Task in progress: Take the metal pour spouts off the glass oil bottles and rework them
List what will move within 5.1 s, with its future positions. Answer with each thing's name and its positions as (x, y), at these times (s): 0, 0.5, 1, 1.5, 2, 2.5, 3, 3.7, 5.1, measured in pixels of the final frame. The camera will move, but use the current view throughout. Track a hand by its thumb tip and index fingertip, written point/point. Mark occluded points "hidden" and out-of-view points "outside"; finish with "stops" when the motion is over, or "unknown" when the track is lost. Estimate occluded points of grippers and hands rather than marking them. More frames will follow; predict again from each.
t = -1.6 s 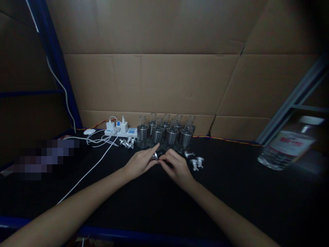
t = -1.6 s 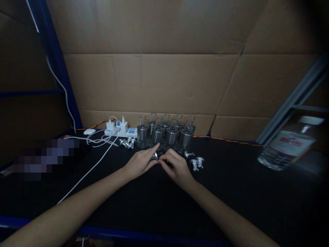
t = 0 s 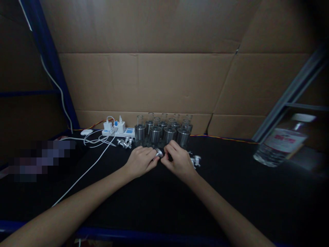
right hand: (167, 154)/(165, 155) (166, 154)/(166, 155) (163, 155)/(159, 150) (161, 155)/(160, 155) (162, 157)/(165, 160) (164, 158)/(167, 161) (165, 156)/(168, 159) (165, 153)/(169, 156) (165, 151)/(168, 154)

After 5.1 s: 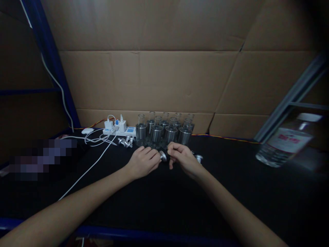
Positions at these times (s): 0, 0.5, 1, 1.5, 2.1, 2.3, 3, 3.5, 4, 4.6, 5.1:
metal pour spout: (163, 157) (164, 157) (161, 156) (153, 145) (153, 147) (154, 147) (131, 132) hidden hidden hidden hidden
black spout cap: (167, 155) (170, 155) (196, 138) (184, 146) (181, 152) (180, 152) hidden hidden hidden hidden hidden
left hand: (160, 160)/(157, 158) (159, 161)/(159, 157) (156, 158)/(155, 155) (150, 149)/(151, 149) (150, 150)/(151, 149) (150, 150)/(152, 148) (128, 132)/(131, 130) (126, 135)/(128, 130) (126, 135)/(128, 132) (136, 140)/(133, 131) (133, 134)/(131, 128)
right hand: (167, 151)/(170, 154) (168, 150)/(171, 152) (201, 134)/(202, 136) (182, 145)/(182, 147) (185, 156)/(181, 154) (184, 156)/(180, 154) (183, 155)/(179, 153) (180, 153)/(179, 154) (180, 153)/(179, 154) (196, 142)/(195, 144) (195, 151)/(195, 152)

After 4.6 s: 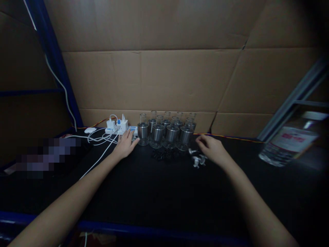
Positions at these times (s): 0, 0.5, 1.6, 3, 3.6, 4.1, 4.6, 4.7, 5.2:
metal pour spout: (192, 152) (193, 152) (172, 145) (162, 152) (162, 152) (163, 151) (161, 152) (162, 154) (157, 155)
left hand: (138, 139)/(134, 131) (135, 133)/(133, 127) (159, 154)/(160, 135) (144, 138)/(146, 130) (92, 129)/(76, 128) (93, 118)/(73, 108) (165, 162)/(166, 140) (164, 158)/(165, 146) (158, 157)/(158, 155)
right hand: (198, 141)/(197, 143) (197, 150)/(196, 151) (177, 145)/(173, 145) (167, 152)/(167, 150) (167, 152)/(167, 151) (168, 150)/(167, 148) (167, 153)/(166, 151) (165, 154)/(166, 152) (165, 155)/(159, 151)

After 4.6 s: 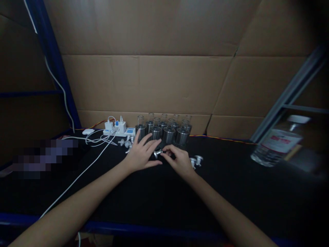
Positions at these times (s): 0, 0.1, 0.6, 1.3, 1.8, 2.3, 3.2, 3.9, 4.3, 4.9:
metal pour spout: (158, 153) (158, 154) (154, 156) (154, 158) (154, 161) (152, 153) (154, 156) (155, 155) (155, 154) (158, 155)
left hand: (162, 163)/(162, 142) (160, 159)/(161, 148) (155, 158)/(155, 156) (155, 161)/(156, 157) (157, 167)/(156, 162) (157, 155)/(157, 156) (157, 159)/(155, 163) (158, 157)/(157, 162) (157, 155)/(158, 156) (158, 159)/(160, 155)
right hand: (163, 154)/(163, 152) (162, 155)/(162, 153) (162, 156)/(156, 152) (157, 161)/(157, 160) (153, 166)/(159, 166) (159, 155)/(159, 152) (158, 160)/(153, 149) (158, 159)/(152, 148) (159, 158)/(155, 147) (158, 159)/(155, 150)

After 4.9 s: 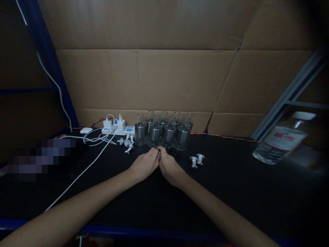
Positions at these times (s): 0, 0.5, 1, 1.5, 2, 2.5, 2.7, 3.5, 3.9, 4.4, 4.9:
metal pour spout: (159, 154) (160, 156) (151, 151) (147, 148) (146, 147) (148, 153) (149, 152) (156, 159) (152, 152) (150, 151) (152, 153)
left hand: (159, 158)/(161, 154) (159, 159)/(160, 158) (157, 153)/(155, 151) (150, 149)/(152, 150) (145, 149)/(147, 149) (147, 155)/(148, 156) (149, 154)/(152, 153) (156, 159)/(156, 158) (150, 153)/(155, 149) (148, 152)/(154, 147) (151, 154)/(157, 142)
right hand: (159, 159)/(155, 149) (162, 159)/(156, 151) (162, 153)/(162, 155) (159, 157)/(155, 154) (161, 155)/(157, 154) (165, 152)/(162, 153) (164, 152)/(160, 152) (159, 159)/(158, 163) (166, 149)/(164, 150) (162, 154)/(159, 151) (159, 153)/(157, 147)

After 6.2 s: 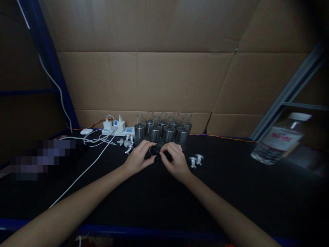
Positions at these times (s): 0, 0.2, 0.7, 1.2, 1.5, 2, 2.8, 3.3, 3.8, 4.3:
metal pour spout: (151, 152) (151, 151) (154, 152) (158, 154) (160, 152) (160, 152) (159, 151) (157, 150) (158, 150) (159, 153)
black spout cap: (154, 150) (155, 149) (157, 150) (162, 153) (164, 150) (164, 150) (163, 150) (160, 149) (161, 150) (162, 152)
left hand: (154, 155)/(157, 144) (155, 156)/(157, 144) (155, 157)/(158, 144) (157, 159)/(162, 146) (158, 157)/(164, 144) (159, 156)/(165, 144) (159, 155)/(162, 144) (158, 153)/(157, 154) (157, 153)/(157, 152) (158, 155)/(156, 157)

